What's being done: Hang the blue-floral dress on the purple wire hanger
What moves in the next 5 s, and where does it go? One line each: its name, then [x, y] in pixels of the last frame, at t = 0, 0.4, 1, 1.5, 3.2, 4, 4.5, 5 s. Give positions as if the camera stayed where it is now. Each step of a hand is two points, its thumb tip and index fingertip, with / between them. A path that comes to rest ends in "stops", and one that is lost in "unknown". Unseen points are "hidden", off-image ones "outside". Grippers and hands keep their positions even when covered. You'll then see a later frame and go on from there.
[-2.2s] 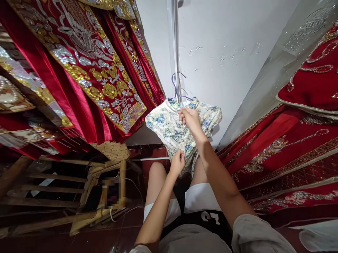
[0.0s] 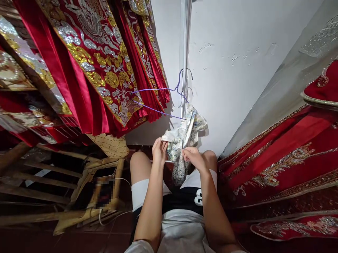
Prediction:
blue-floral dress: [183, 143] [194, 141] [184, 154] [179, 145] [180, 139] [175, 140] [127, 172] [175, 129]
purple wire hanger: [172, 100] [172, 100] [172, 100] [172, 100] [181, 96] [150, 103] [170, 95] [198, 85]
left hand: [162, 136]/[162, 139] [189, 146]/[191, 147] [168, 159]/[162, 162] [152, 133]/[145, 135] [148, 106]/[150, 109] [143, 102]/[145, 111] unknown

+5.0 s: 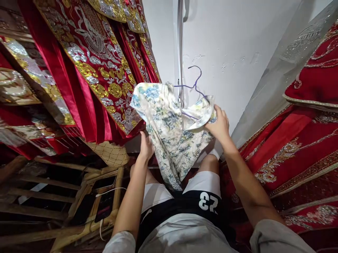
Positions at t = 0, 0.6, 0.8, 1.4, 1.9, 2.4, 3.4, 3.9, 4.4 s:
blue-floral dress: [174, 134] [178, 141] [178, 138] [182, 134] [180, 135] [182, 140] [181, 140] [181, 151] [187, 156]
purple wire hanger: [193, 91] [183, 102] stops
right hand: [200, 121]/[209, 106] [191, 143]/[189, 147] [182, 150]/[183, 158] [181, 143]/[182, 149] [186, 111]/[184, 119] [186, 113]/[186, 122] [190, 145]/[190, 150] [184, 142]/[186, 150] [188, 127]/[184, 136]

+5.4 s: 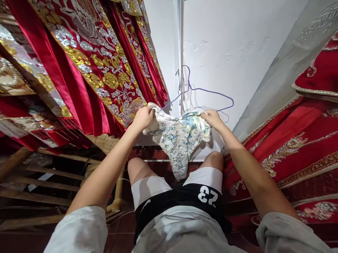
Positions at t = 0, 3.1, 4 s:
blue-floral dress: [180, 137] [175, 132] [179, 130]
purple wire hanger: [190, 97] [176, 97] [176, 97]
left hand: [153, 112]/[158, 109] [173, 141]/[172, 136] [180, 150]/[181, 148]
right hand: [197, 116]/[201, 121] [180, 149]/[183, 150] [180, 146]/[179, 149]

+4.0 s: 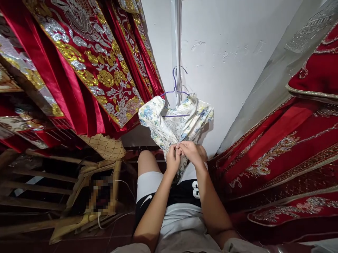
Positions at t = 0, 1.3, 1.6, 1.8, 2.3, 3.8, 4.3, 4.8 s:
blue-floral dress: [177, 130] [173, 127] [178, 129] [183, 136] [184, 153] [177, 138] [180, 133] [176, 132]
left hand: [178, 150]/[179, 148] [138, 91]/[143, 94] [151, 121]/[151, 122] [156, 131]/[156, 134] [188, 139]/[189, 137] [152, 107]/[158, 104] [147, 98]/[148, 97] [149, 97]/[143, 99]
right hand: [178, 145]/[177, 149] [179, 125]/[180, 130] [179, 141]/[178, 145] [179, 146]/[180, 151] unknown

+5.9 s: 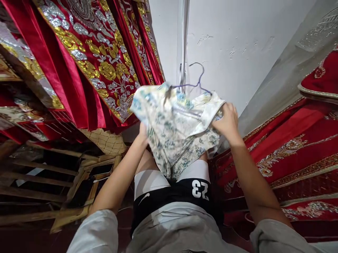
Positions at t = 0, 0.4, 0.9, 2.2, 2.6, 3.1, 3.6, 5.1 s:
blue-floral dress: [175, 126] [177, 128] [176, 128] [180, 130] [177, 127] [189, 127] [182, 130] [174, 136]
purple wire hanger: [196, 88] [179, 89] [185, 90] [185, 90] [185, 90] [185, 90] [185, 90] [189, 95]
left hand: [155, 108]/[165, 112] [167, 131]/[165, 128] [167, 137]/[166, 135] [182, 106]/[184, 108] [167, 95]/[168, 97] [149, 106]/[150, 108] [158, 128]/[157, 128] [155, 110]/[155, 109]
right hand: [207, 116]/[213, 101] [195, 115]/[198, 99] [176, 144]/[176, 150] [186, 107]/[188, 114] [184, 118]/[188, 124] [193, 140]/[194, 144] [183, 146]/[183, 150] [195, 117]/[197, 120]

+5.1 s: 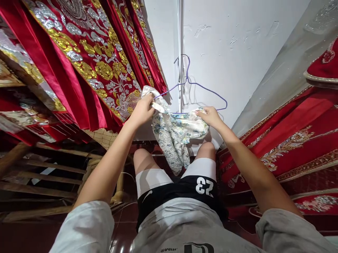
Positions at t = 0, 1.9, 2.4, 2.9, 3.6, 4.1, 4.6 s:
blue-floral dress: [174, 134] [158, 124] [172, 117] [173, 127] [177, 124] [176, 124] [175, 121]
purple wire hanger: [187, 91] hidden hidden [177, 85] stops
right hand: [196, 113]/[198, 116] [197, 137]/[183, 139] [189, 138]/[181, 142] [181, 140]/[183, 145] [177, 142]/[179, 149] [181, 86]/[184, 96] [180, 117]/[180, 122]

